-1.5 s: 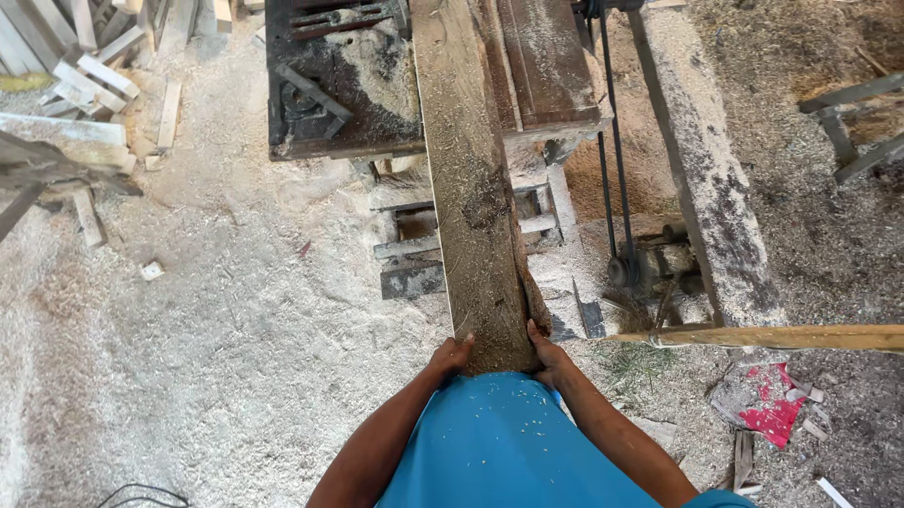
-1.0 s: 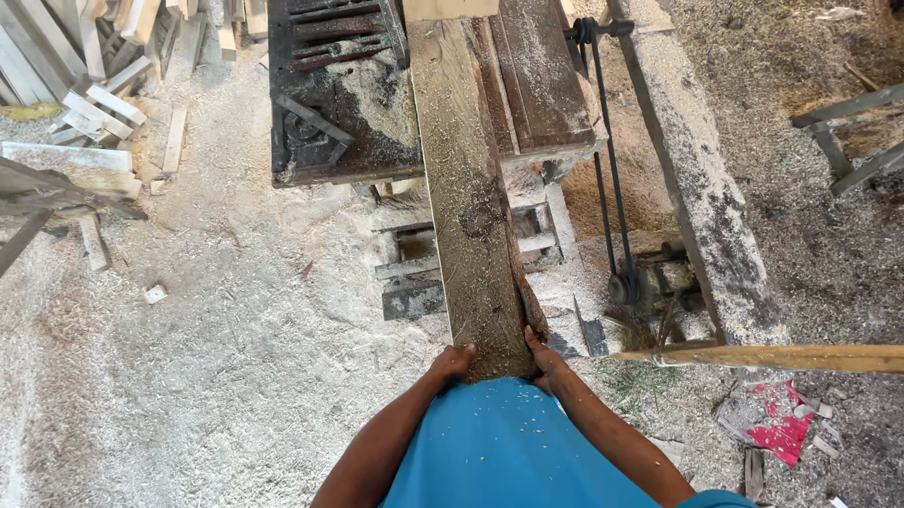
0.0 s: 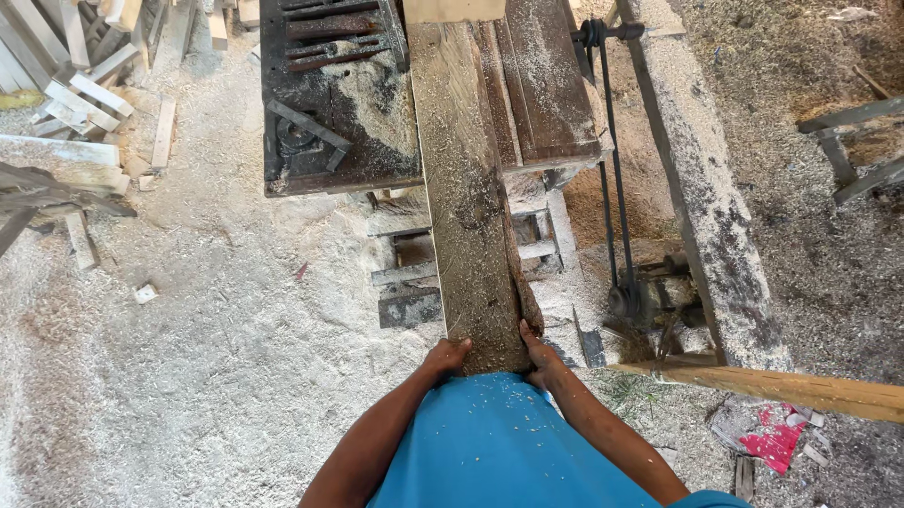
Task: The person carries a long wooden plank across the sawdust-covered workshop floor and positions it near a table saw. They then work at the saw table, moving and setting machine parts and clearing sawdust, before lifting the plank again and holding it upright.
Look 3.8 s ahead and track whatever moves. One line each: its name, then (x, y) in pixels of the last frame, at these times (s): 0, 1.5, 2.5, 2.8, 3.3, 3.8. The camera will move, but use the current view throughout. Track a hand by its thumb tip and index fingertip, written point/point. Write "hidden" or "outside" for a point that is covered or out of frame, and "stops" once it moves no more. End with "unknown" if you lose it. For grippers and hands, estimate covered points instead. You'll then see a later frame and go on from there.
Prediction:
long wooden plank: (456, 141) (453, 125) (453, 119) (453, 121) (453, 114) (451, 106)
left hand: (475, 336)/(461, 357) (454, 282)/(445, 305) (448, 262)/(446, 287) (447, 257)/(444, 281) (444, 237)/(441, 262) (443, 221)/(438, 249)
right hand: (519, 315)/(503, 332) (513, 274)/(497, 294) (512, 252)/(499, 273) (511, 245)/(498, 268) (506, 228)/(499, 254) (502, 212)/(492, 238)

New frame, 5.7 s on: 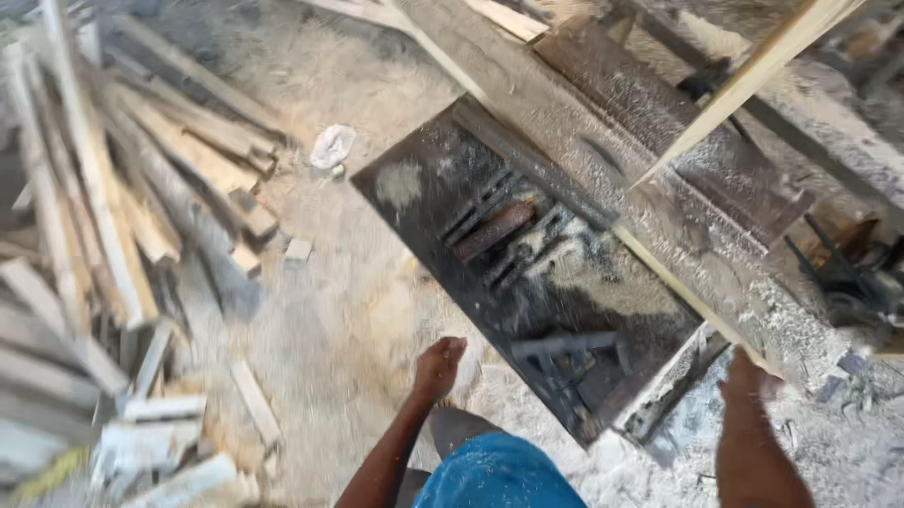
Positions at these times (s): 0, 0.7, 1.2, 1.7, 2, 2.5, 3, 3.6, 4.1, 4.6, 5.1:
long wooden plank: (593, 162) (553, 137) (553, 137) (516, 146) (498, 145) (483, 145) (485, 145) (478, 138) (474, 128) (466, 118) (460, 112)
narrow bark-edged wood strip: hidden hidden hidden hidden (504, 59) (488, 49) (486, 46) (480, 42) (473, 22) (463, 10) (457, 4)
left hand: (462, 346)/(457, 348) (355, 115)/(359, 123) (387, 2)/(392, 1) (422, 19)/(448, 29) (419, 16)/(431, 31) (412, 12)/(429, 30) (410, 16)/(433, 30) (404, 8)/(427, 24) outside/(423, 14) outside/(417, 7) outside/(413, 1)
right hand: (743, 334)/(781, 364) (424, 124)/(414, 142) (434, 9)/(437, 45) (424, 43)/(420, 67) (408, 38)/(414, 46) (408, 36)/(402, 51) (400, 36)/(406, 46) (394, 31)/(383, 44) (390, 20)/(392, 25) outside/(379, 21) outside/(374, 15)

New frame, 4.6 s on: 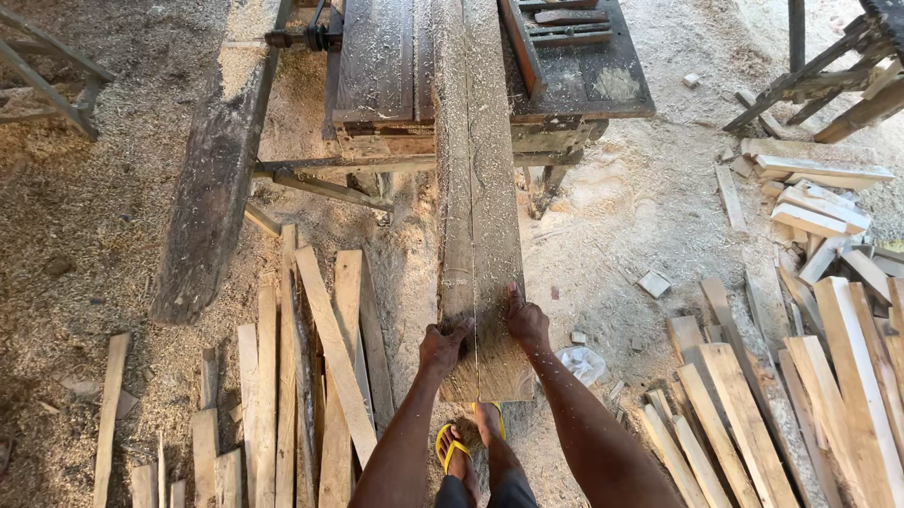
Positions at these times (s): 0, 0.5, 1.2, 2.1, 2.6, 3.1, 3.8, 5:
long wooden plank: (490, 169) (490, 178) (491, 185) (491, 191) (492, 201) (492, 214) (494, 226) (498, 256)
narrow bark-edged wood strip: (453, 176) (453, 188) (453, 199) (452, 207) (453, 220) (454, 237) (455, 256) (455, 301)
left hand: (473, 320)/(436, 331) (474, 329)/(436, 340) (473, 346)/(434, 353) (475, 365)/(436, 372) (474, 382)/(431, 382) (476, 401)/(434, 402) (478, 430)/(432, 425) (481, 479)/(434, 469)
right hand: (508, 281)/(512, 305) (510, 289)/(510, 324) (511, 305)/(513, 347) (510, 330)/(512, 309) (512, 339)/(519, 370) (512, 363)/(514, 341) (512, 384)/(513, 381) (519, 441)/(518, 410)

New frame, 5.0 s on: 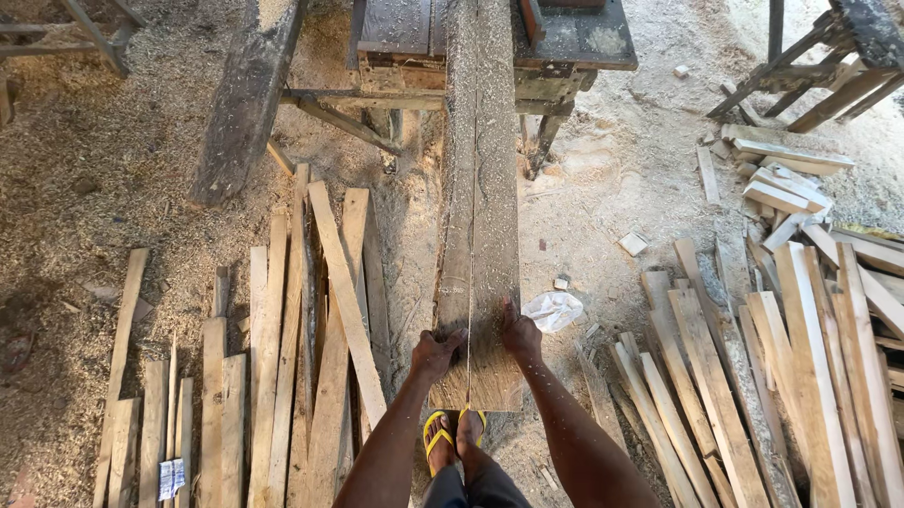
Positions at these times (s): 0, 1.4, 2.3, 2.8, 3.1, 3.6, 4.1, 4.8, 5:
long wooden plank: (494, 176) (500, 199) (501, 252) (507, 303) (502, 332) (519, 361) (457, 394) (507, 473) (538, 465)
narrow bark-edged wood strip: (458, 183) (459, 183) (451, 219) (439, 257) (429, 286) (443, 301) (384, 324) (346, 384) (350, 384)
left hand: (470, 329)/(429, 334) (472, 367)/(430, 370) (444, 408)/(426, 417) (417, 484)/(408, 493) outside outside outside outside outside
right hand: (502, 297)/(504, 281) (509, 323)/(512, 335) (502, 394)/(505, 362) (520, 454)/(527, 493) (501, 500)/outside outside outside outside outside

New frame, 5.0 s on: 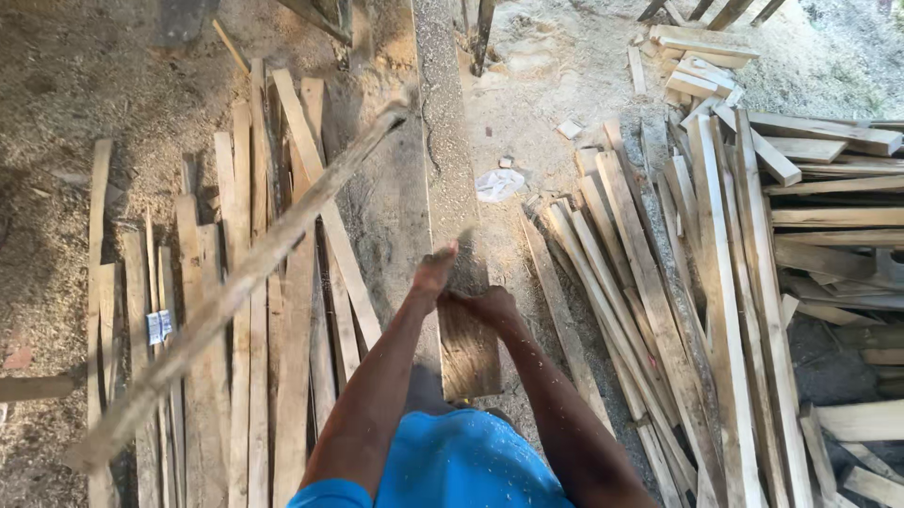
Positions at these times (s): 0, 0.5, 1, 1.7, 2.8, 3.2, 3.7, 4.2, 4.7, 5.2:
long wooden plank: (449, 176) (484, 143) (474, 55) (531, 22) outside outside outside outside outside outside
left hand: (461, 240)/(453, 262) (519, 191)/(484, 207) (535, 196)/(539, 213) outside/(497, 27) outside outside outside outside outside outside
right hand: (441, 292)/(473, 316) (513, 309)/(548, 304) (470, 129)/(515, 97) (567, 102)/(576, 86) outside outside outside outside outside outside

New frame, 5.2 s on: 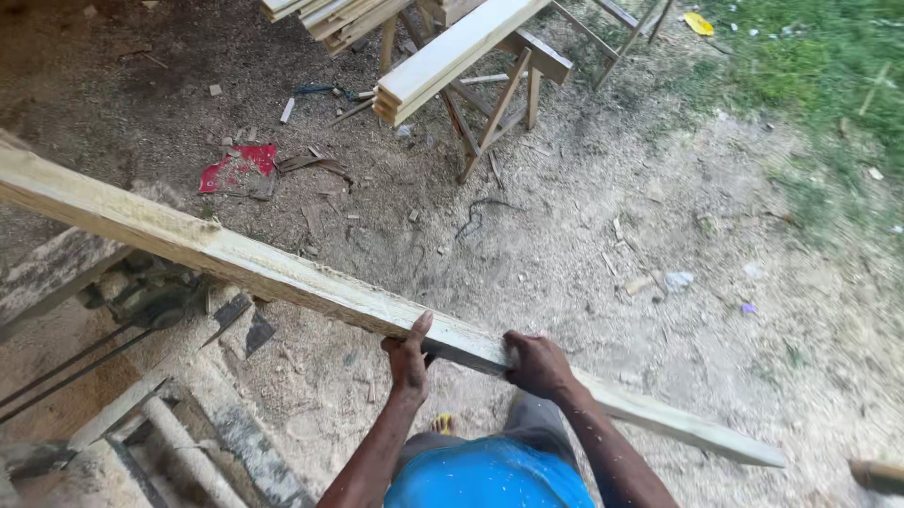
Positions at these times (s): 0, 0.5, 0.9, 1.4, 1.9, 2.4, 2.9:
long wooden plank: (403, 322) (556, 184) (608, 100) (613, 23) (589, 14) (560, 21) (560, 21)
left hand: (425, 320)/(403, 323) (532, 181)/(534, 192) (568, 107)/(575, 120) (577, 43)/(578, 53) (560, 20)/(563, 40) (545, 53)/(541, 68) (510, 188)/(499, 206)
right hand: (504, 374)/(505, 344) (622, 191)/(613, 187) (653, 94)/(639, 88) (639, 25)/(625, 24) (601, 26)/(585, 18) (552, 37)/(548, 42) (518, 170)/(510, 174)

